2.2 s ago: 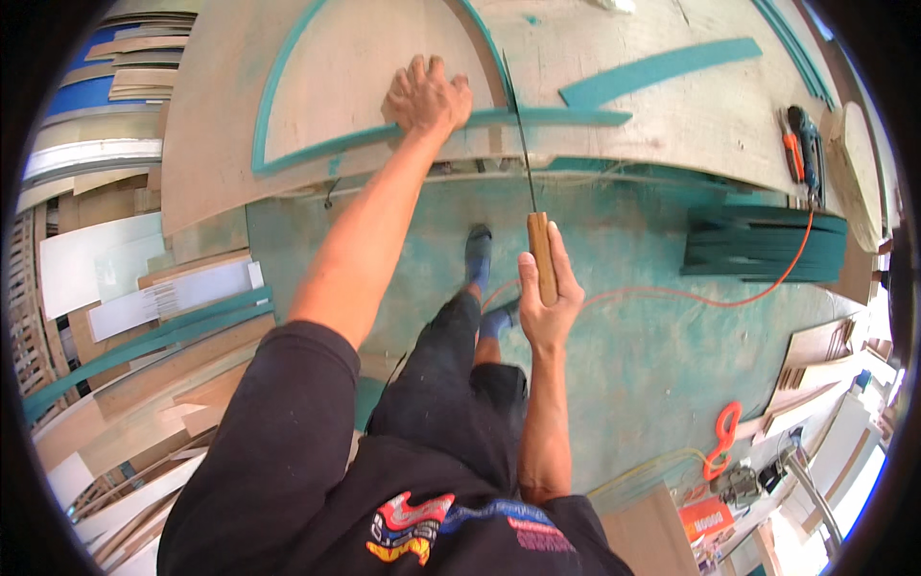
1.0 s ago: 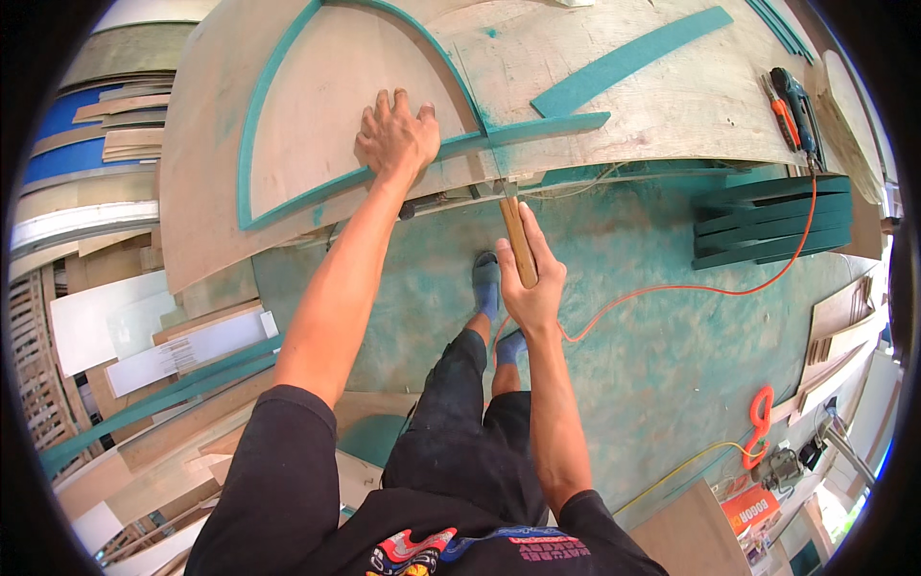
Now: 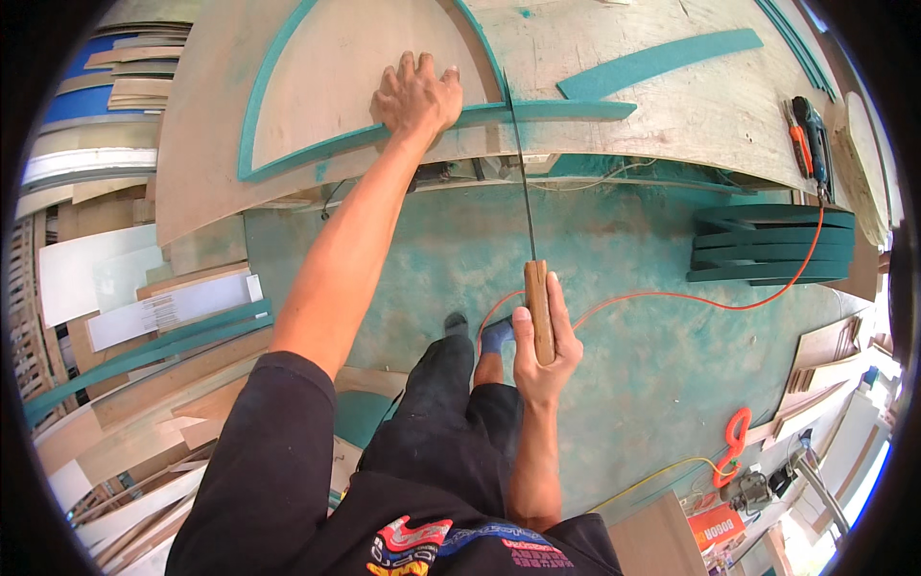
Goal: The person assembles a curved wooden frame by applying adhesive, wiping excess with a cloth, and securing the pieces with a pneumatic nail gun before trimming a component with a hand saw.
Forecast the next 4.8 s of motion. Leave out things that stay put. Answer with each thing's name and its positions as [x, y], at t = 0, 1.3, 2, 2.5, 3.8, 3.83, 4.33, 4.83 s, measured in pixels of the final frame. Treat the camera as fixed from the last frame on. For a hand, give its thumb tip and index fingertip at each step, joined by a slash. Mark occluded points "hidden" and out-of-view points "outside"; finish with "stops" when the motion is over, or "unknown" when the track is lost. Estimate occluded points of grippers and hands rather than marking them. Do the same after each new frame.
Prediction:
hand saw with wooden handle: [535, 274] [494, 346] [501, 288] [476, 307] [490, 255] [486, 262] [480, 320] [473, 366]
curved wooden frame with teal edging: [363, 69] [368, 84] [369, 76] [375, 91] stops
left hand: [450, 69]/[424, 53] [458, 129]/[443, 95] [462, 114]/[451, 85] [467, 157]/[463, 123] [447, 156]/[448, 136] [446, 156]/[446, 137] [444, 156]/[441, 140] [446, 159]/[441, 142]
right hand: [521, 310]/[552, 273] [475, 377]/[512, 342] [488, 326]/[521, 297] [455, 336]/[495, 306] [472, 299]/[504, 265] [470, 309]/[500, 275] [465, 344]/[499, 317] [463, 365]/[496, 340]

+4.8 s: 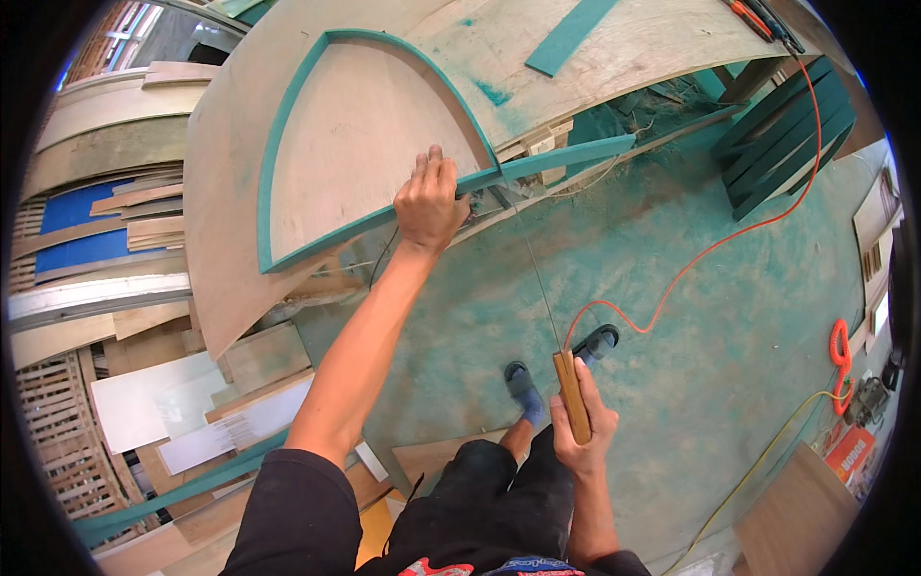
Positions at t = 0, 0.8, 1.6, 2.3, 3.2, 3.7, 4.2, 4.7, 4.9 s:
hand saw with wooden handle: [564, 364] [561, 346] [525, 248] [543, 292] [549, 322] [526, 249] [524, 238] [523, 228] [553, 342]
right hand: [554, 370]/[578, 325] [553, 368]/[576, 327] [527, 305]/[549, 259] [542, 325]/[559, 279] [545, 347]/[560, 299] [529, 293]/[542, 243] [525, 284]/[538, 234] [523, 281]/[536, 231] [551, 364]/[565, 328]

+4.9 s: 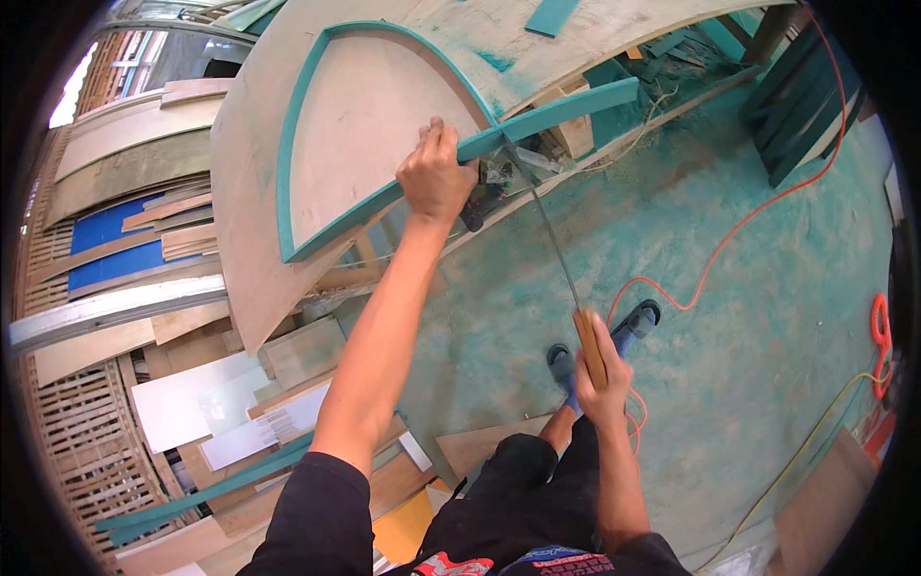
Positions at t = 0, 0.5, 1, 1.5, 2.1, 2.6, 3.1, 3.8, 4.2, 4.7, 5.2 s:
hand saw with wooden handle: [583, 320] [584, 313] [580, 308] [572, 285] [546, 209] [547, 221] [555, 246] [570, 231] [543, 212] stops
right hand: [582, 345]/[594, 304] [582, 339]/[593, 295] [582, 341]/[592, 296] [571, 317]/[586, 273] [543, 249]/[560, 204] [548, 261]/[559, 217] [550, 275]/[567, 233] [562, 269]/[583, 228] [542, 258]/[558, 209] stops

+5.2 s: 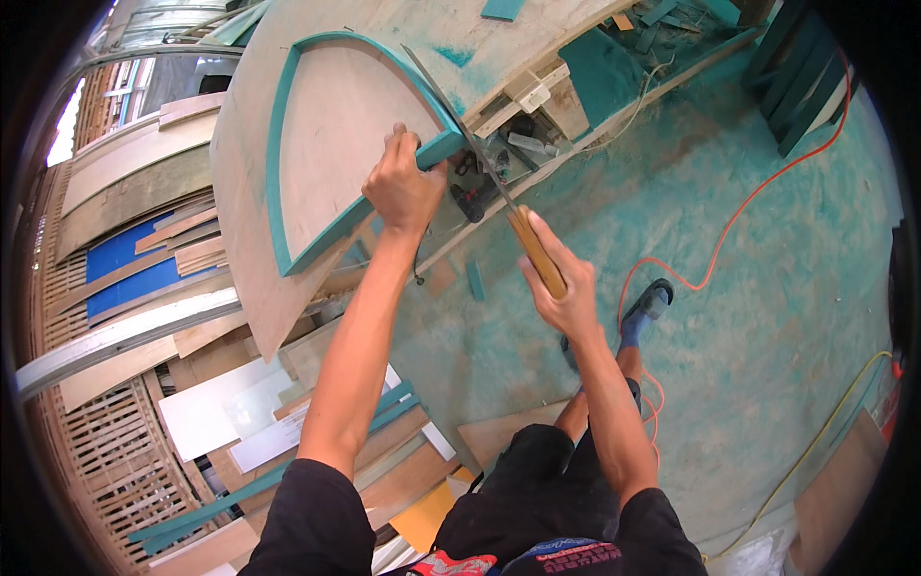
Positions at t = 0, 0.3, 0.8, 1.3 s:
hand saw with wooden handle: [520, 220] [514, 208] [531, 245] [528, 244]
right hand: [524, 261]/[533, 213] [522, 253]/[527, 203] [533, 289]/[544, 242] [532, 288]/[543, 238]

